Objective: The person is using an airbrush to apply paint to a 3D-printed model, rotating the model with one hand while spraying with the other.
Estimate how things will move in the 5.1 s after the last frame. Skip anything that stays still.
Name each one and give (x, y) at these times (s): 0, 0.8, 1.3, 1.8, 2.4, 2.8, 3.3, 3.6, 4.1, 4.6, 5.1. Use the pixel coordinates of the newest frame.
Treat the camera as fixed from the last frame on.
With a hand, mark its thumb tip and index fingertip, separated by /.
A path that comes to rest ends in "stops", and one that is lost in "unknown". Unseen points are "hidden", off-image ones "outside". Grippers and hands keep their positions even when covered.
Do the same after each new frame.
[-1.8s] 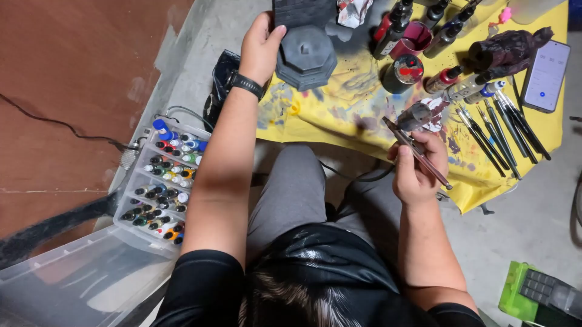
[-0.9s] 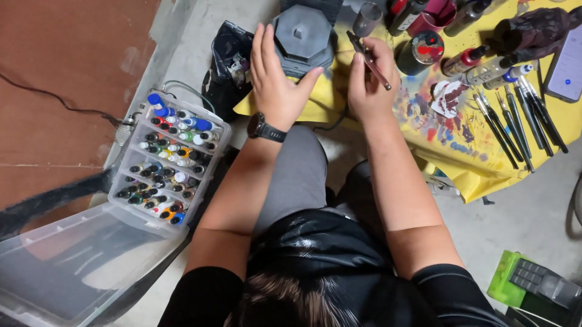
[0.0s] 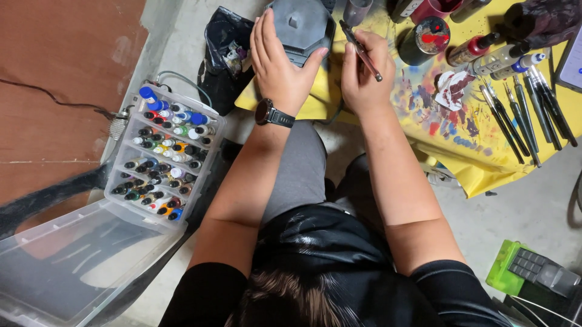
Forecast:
right hand: (351, 47)/(361, 36) (360, 52)/(369, 33) (351, 47)/(360, 32) (351, 48)/(360, 35) (351, 45)/(360, 32) (349, 45)/(359, 31) (355, 47)/(366, 37) (356, 47)/(368, 33) (349, 45)/(358, 33) (351, 43)/(359, 31) (359, 41)/(372, 27)

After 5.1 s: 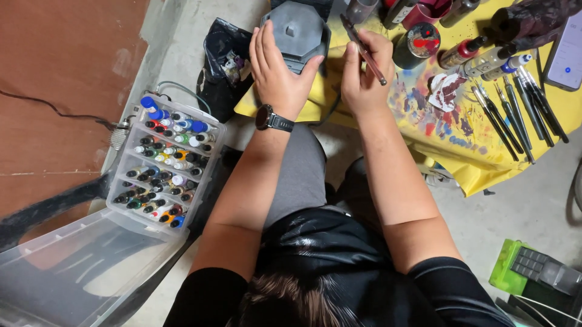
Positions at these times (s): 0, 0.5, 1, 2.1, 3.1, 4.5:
gray 3D-printed octagonal pedestal with brick wall: (296, 29) (294, 29) (306, 31) (306, 31) (325, 25) (320, 26)
red-handled airbrush with paint cup: (362, 48) (358, 50) (352, 41) (342, 41) (348, 49) (322, 57)
left hand: (320, 54)/(268, 25) (321, 56)/(264, 24) (319, 68)/(278, 35) (319, 69)/(279, 35) (323, 85)/(318, 62) (311, 93)/(313, 65)
right hand: (353, 47)/(365, 33) (350, 47)/(358, 27) (344, 40)/(351, 25) (333, 41)/(340, 27) (340, 48)/(346, 29) (314, 56)/(322, 44)

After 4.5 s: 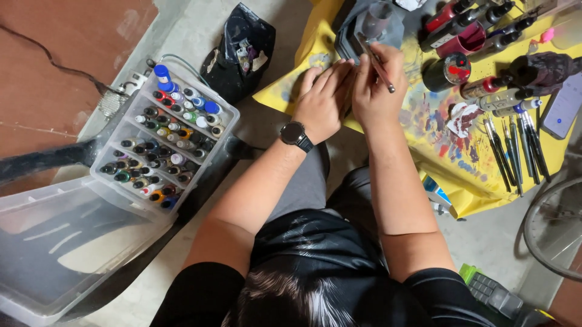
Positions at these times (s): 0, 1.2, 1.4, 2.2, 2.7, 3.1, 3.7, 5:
red-handled airbrush with paint cup: (374, 60) (367, 67) (369, 67) (381, 65) (382, 64) (387, 63) (393, 59) (397, 51)
left hand: (345, 94)/(355, 67) (351, 99)/(358, 72) (346, 98)/(358, 71) (340, 95)/(356, 72) (342, 95)/(357, 73) (342, 95)/(357, 73) (337, 97)/(354, 76) (342, 96)/(352, 83)
right hand: (367, 57)/(376, 47) (359, 63)/(370, 53) (360, 66)/(372, 55) (374, 64)/(385, 52) (375, 63)/(388, 51) (378, 62)/(391, 50) (385, 57)/(395, 47) (389, 48)/(397, 39)

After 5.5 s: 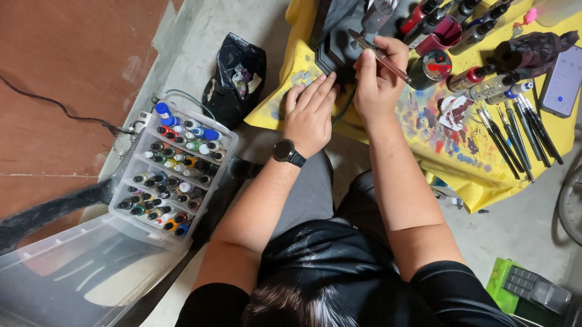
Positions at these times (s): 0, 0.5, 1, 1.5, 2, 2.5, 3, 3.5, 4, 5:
gray 3D-printed octagonal pedestal with brick wall: (352, 40) (351, 41) (351, 40) (352, 40) (351, 41) (351, 40) (353, 41) (349, 39) (344, 39) (383, 41)
red-handled airbrush with paint cup: (377, 55) (388, 48) (387, 50) (374, 63) (385, 53) (395, 47) (406, 42) (400, 87) (400, 105) (386, 114)
left hand: (326, 107)/(336, 91) (327, 105)/(339, 87) (326, 106)/(338, 87) (326, 108)/(335, 95) (327, 107)/(338, 89) (327, 106)/(339, 87) (327, 107)/(340, 86) (324, 61)/(294, 19) (317, 56)/(309, 22) (321, 14)/outside
right hand: (370, 51)/(376, 44) (380, 45)/(386, 37) (380, 47)/(386, 40) (364, 61)/(372, 53) (378, 50)/(384, 43) (387, 43)/(393, 36) (398, 37)/(406, 30) (394, 79)/(409, 64) (395, 99)/(405, 85) (379, 110)/(386, 95)

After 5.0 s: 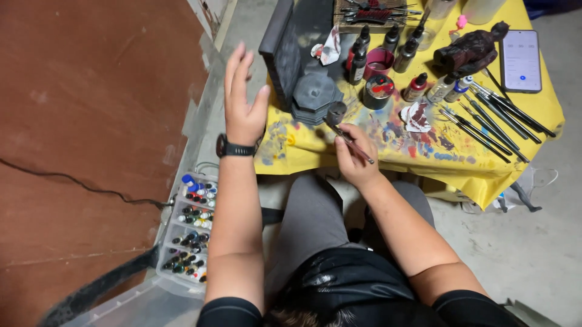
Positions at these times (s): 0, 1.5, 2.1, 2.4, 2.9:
red-handled airbrush with paint cup: (347, 141) (325, 148) (328, 145) (329, 142) (333, 142)
left hand: (263, 87)/(253, 54) (292, 66)/(290, 56) stops
right hand: (340, 139)/(343, 126) (318, 149)/(322, 139) (320, 146)/(326, 135) (322, 143)/(328, 133) (325, 142)/(332, 130)

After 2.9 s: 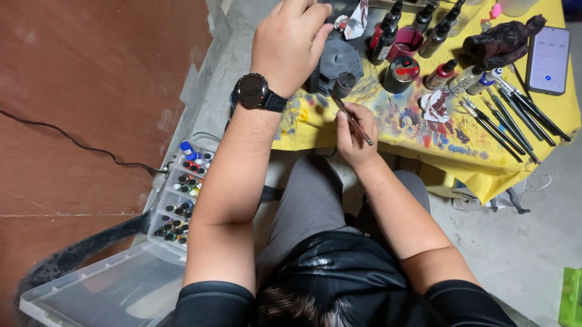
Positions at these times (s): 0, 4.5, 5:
red-handled airbrush with paint cup: (350, 117) (375, 92) (379, 84)
right hand: (342, 116)/(351, 104) (365, 90)/(376, 80) (370, 81)/(380, 70)

